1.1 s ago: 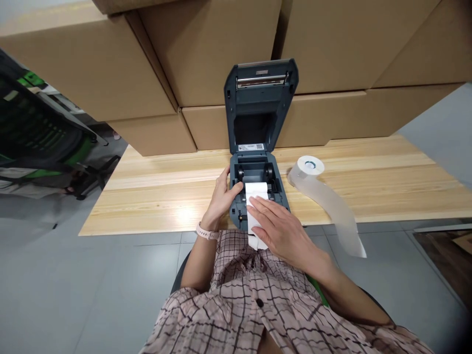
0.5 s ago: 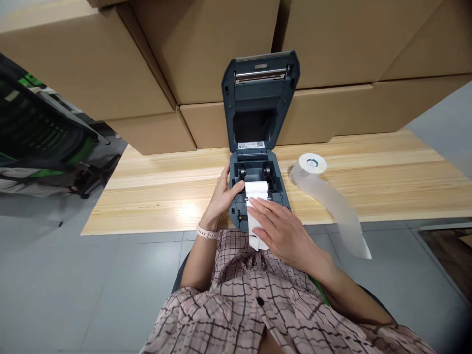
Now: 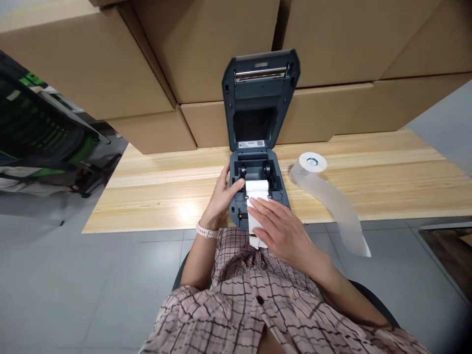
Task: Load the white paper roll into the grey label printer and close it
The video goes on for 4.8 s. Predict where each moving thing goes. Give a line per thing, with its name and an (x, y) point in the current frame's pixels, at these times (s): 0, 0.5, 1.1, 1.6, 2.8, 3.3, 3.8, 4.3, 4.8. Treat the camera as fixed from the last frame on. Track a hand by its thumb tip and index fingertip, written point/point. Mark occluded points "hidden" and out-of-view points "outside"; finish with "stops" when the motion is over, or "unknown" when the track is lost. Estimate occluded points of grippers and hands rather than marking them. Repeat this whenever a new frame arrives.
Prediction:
grey label printer: (256, 149) (256, 147) (261, 183) (259, 184) (257, 184) (261, 172) (255, 147) stops
small white paper roll: (257, 189) (258, 190) hidden hidden hidden (258, 189) (258, 189) (265, 187) (309, 159)
left hand: (244, 178)/(233, 160) (223, 25)/(228, 33) (251, 214)/(262, 204) (245, 223)/(258, 213) (236, 229)/(227, 196) (224, 178)/(213, 158) (243, 181)/(235, 159) (243, 181)/(231, 153) (241, 180)/(235, 155)
right hand: (253, 227)/(247, 210) (255, 248)/(252, 227) (316, 247)/(314, 222) (289, 220)/(266, 198) (276, 206)/(259, 198) (323, 153)/(299, 109) (274, 132)/(261, 126) (257, 190)/(239, 183) (305, 165)/(287, 153)

